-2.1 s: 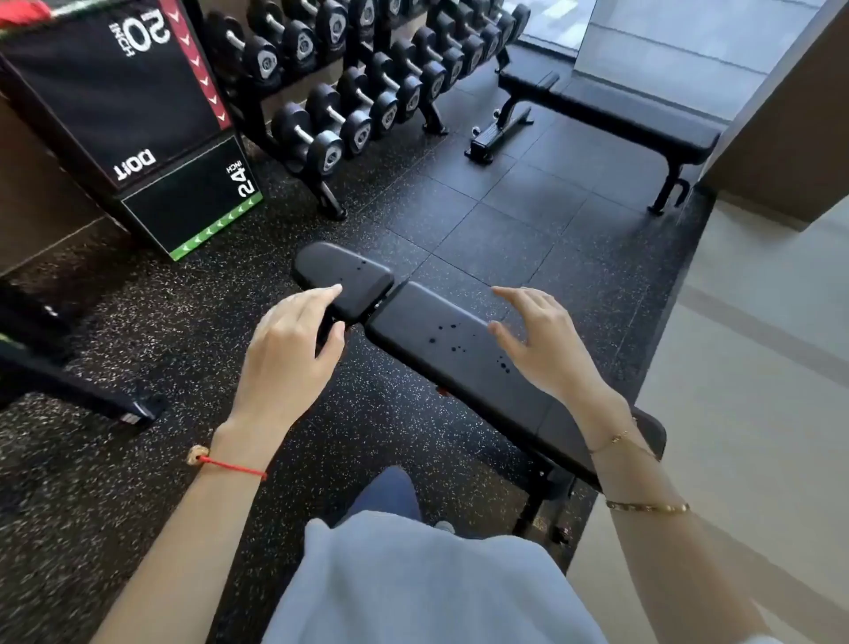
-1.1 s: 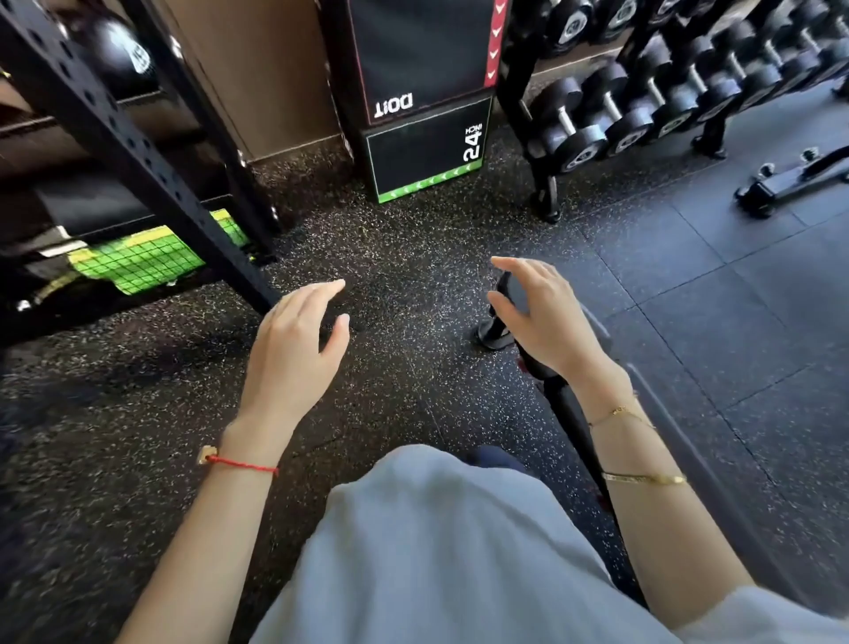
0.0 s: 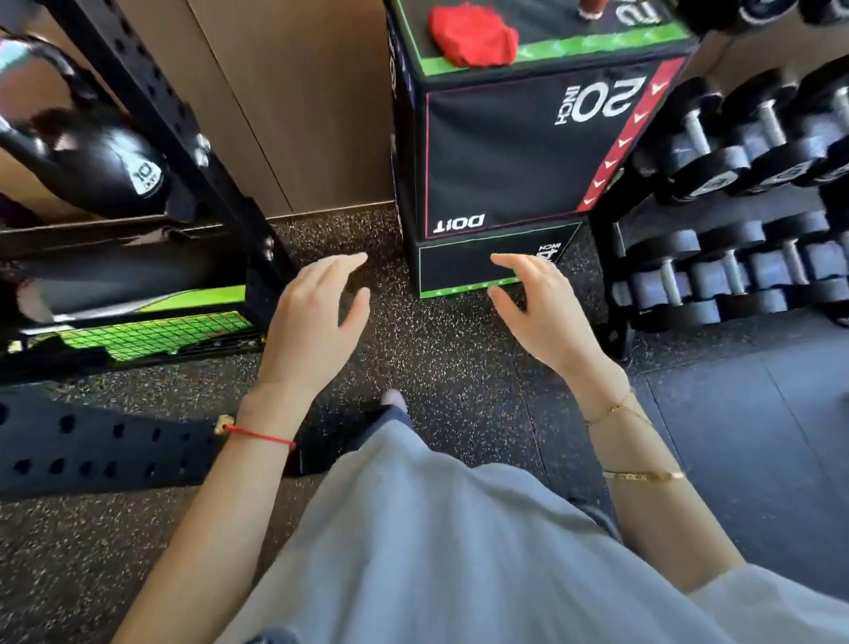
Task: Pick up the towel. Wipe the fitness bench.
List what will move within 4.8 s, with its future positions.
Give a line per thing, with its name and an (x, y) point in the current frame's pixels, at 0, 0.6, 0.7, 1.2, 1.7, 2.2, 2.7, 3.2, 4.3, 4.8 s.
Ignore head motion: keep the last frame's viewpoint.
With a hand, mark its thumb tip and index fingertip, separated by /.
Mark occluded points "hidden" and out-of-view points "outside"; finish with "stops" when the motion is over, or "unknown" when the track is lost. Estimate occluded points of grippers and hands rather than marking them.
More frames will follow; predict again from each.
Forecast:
red towel: (474, 35) (474, 35) (474, 35) (474, 35) (470, 41) (469, 23) (501, 23) (528, 32) (497, 339) (498, 605)
left hand: (359, 290)/(360, 255) (382, 69)/(385, 47) (391, 51)/(395, 31) (430, 12)/outside (431, 28)/(430, 16) (429, 24)/(430, 14) (446, 18)/(448, 9) (462, 32)/(471, 25) (502, 267)/(526, 274) (506, 473)/(535, 485)
right hand: (494, 288)/(496, 258) (482, 88)/(486, 72) (484, 71)/(489, 58) (508, 19)/(515, 13) (486, 38)/(504, 29) (486, 19)/outside (511, 16)/outside (539, 31)/(551, 12) (504, 354)/(535, 357) (505, 627)/outside

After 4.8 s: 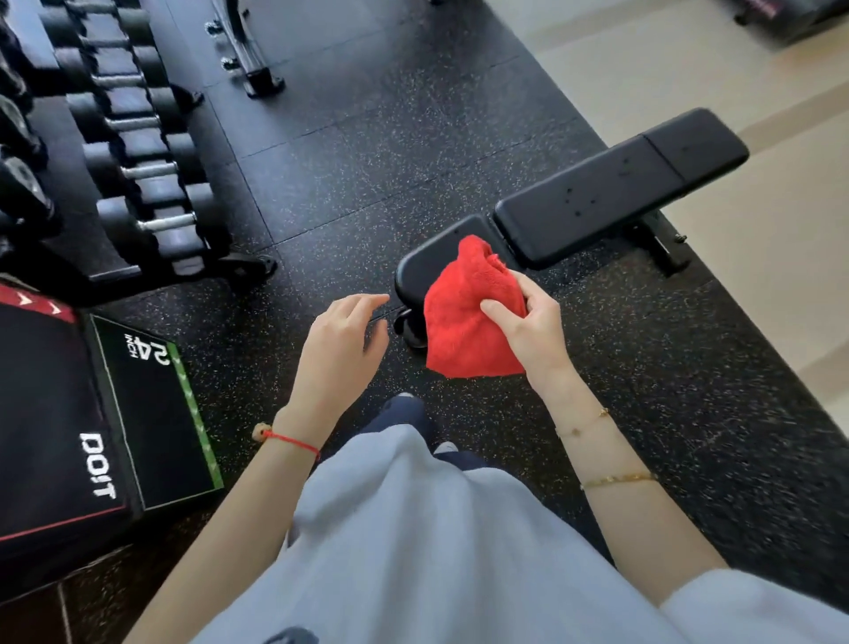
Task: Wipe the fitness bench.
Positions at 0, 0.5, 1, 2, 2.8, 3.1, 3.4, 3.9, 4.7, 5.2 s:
red towel: (474, 312) (506, 223) (497, 205) (482, 257) (469, 242) (455, 248) (473, 242) (480, 258) (484, 244) (471, 253)
left hand: (378, 325)/(381, 300) (431, 232)/(431, 215) (440, 218)/(437, 207) (434, 274)/(430, 265) (434, 274)/(430, 267) (432, 275)/(429, 267) (432, 275)/(429, 267) (431, 277)/(430, 268) (431, 276)/(429, 267) (421, 284)/(417, 276)
right hand: (484, 304)/(487, 275) (512, 216)/(512, 196) (499, 201)/(498, 184) (470, 269)/(464, 248) (464, 248)/(454, 231) (443, 258)/(431, 243) (463, 247)/(454, 231) (473, 267)/(462, 252) (474, 248)/(466, 232) (463, 259)/(452, 246)

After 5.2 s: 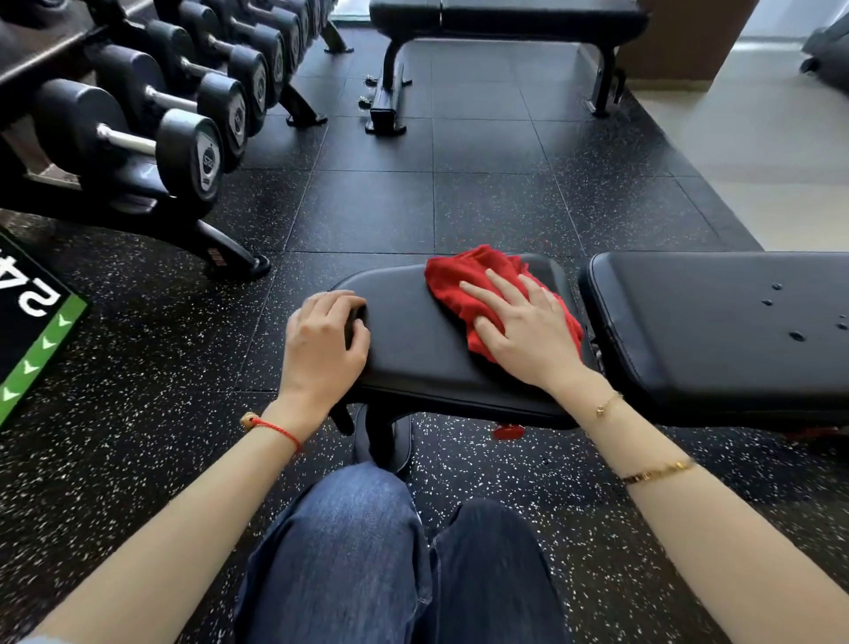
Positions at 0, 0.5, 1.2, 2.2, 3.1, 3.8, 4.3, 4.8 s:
red towel: (497, 303) (407, 317) (522, 331) (453, 285) (499, 305) (525, 275) (544, 292) (520, 329)
left hand: (359, 326)/(363, 307) (332, 340)/(333, 331) (396, 317)/(391, 297) (388, 321)/(385, 301) (373, 317)/(375, 291) (397, 321)/(397, 298) stops
right hand: (478, 318)/(466, 282) (387, 344)/(370, 307) (498, 353)/(488, 313) (423, 299)/(413, 265) (476, 321)/(468, 287) (492, 279)/(489, 250) (524, 297)/(519, 265) (500, 348)/(490, 309)

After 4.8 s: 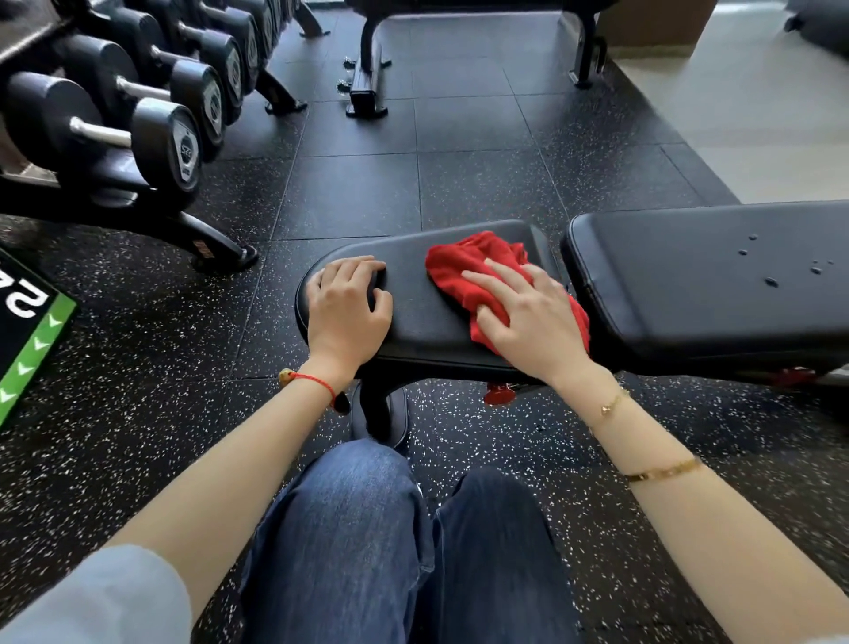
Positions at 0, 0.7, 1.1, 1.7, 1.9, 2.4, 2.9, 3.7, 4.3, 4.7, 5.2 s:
red towel: (501, 289) (504, 268) (527, 282) (645, 248) (622, 259) (660, 247) (702, 252) (660, 247) (658, 248) (700, 257) (705, 288)
left hand: (378, 291)/(381, 268) (380, 292)/(379, 268) (430, 276)/(427, 248) (571, 288)/(557, 256) (566, 288)/(553, 260) (579, 303)/(557, 278) (571, 307)/(556, 281) stops
right hand: (482, 309)/(471, 272) (482, 276)/(475, 247) (512, 297)/(500, 265) (619, 251)/(616, 222) (598, 277)/(583, 247) (631, 256)/(620, 225) (672, 261)/(659, 231) (631, 255)/(616, 226) (629, 258)/(612, 230) (675, 266)/(661, 234) (689, 306)/(663, 272)

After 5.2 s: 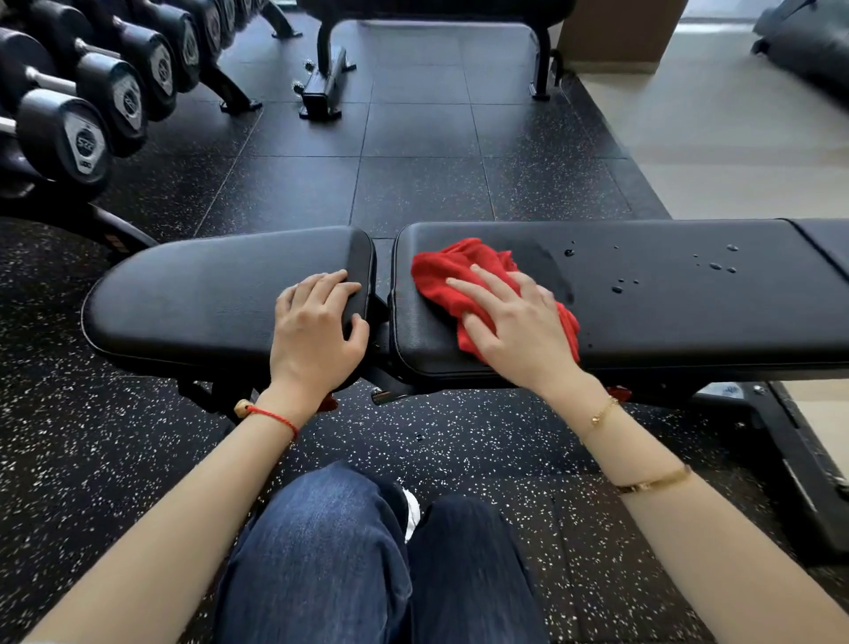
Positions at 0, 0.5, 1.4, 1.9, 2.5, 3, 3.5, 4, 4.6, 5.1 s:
red towel: (488, 299) (503, 270) (525, 275) (481, 307) (465, 298) (440, 262) (476, 250) (544, 268) (593, 259) (568, 281)
left hand: (353, 318)/(351, 289) (351, 318)/(350, 290) (353, 317)/(350, 290) (347, 316)/(350, 290) (347, 315)/(345, 286) (345, 311)/(344, 286) (345, 312)/(343, 286) (363, 304)/(368, 279) (459, 304)/(460, 288) (459, 308)/(461, 289)
right hand: (468, 317)/(453, 281) (476, 282)/(470, 249) (500, 283)/(492, 250) (462, 327)/(445, 289) (445, 320)/(424, 285) (411, 281)/(398, 255) (444, 253)/(437, 225) (517, 272)/(512, 244) (567, 258)/(561, 230) (549, 294)/(535, 261)

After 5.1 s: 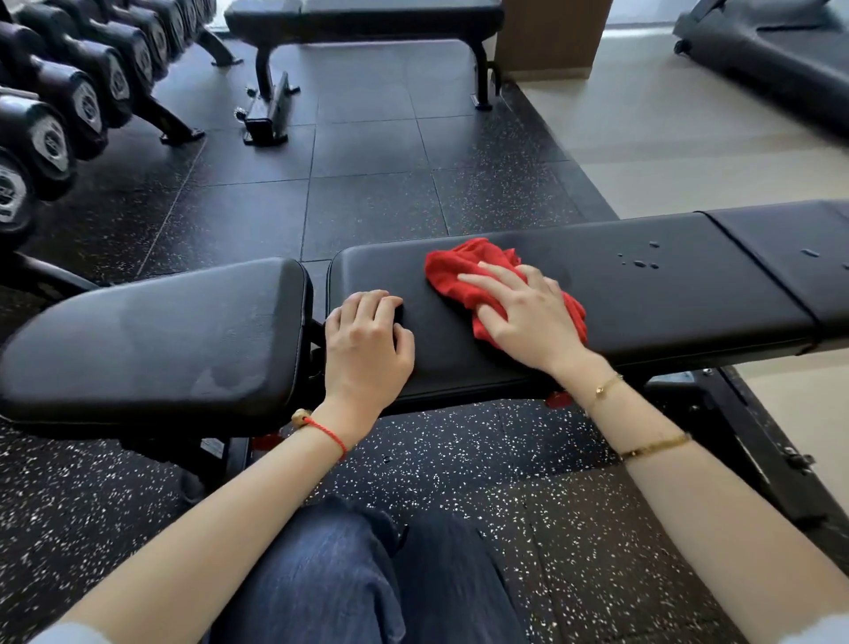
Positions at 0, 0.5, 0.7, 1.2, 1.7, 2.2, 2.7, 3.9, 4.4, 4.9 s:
red towel: (499, 292) (497, 309) (546, 289) (528, 303) (488, 317) (496, 270) (538, 271) (548, 284) (507, 303) (504, 281)
left hand: (392, 331)/(394, 310) (391, 330)/(393, 311) (391, 330)/(394, 311) (395, 332)/(394, 310) (398, 333)/(395, 311) (401, 331)/(397, 311) (400, 328)/(399, 308) (430, 332)/(424, 310) stops
right hand: (482, 307)/(466, 276) (477, 329)/(459, 295) (521, 297)/(509, 266) (504, 311)/(493, 278) (468, 335)/(455, 298) (467, 276)/(463, 246) (515, 278)/(504, 249) (530, 297)/(510, 267) (490, 328)/(465, 296) (480, 301)/(462, 270)

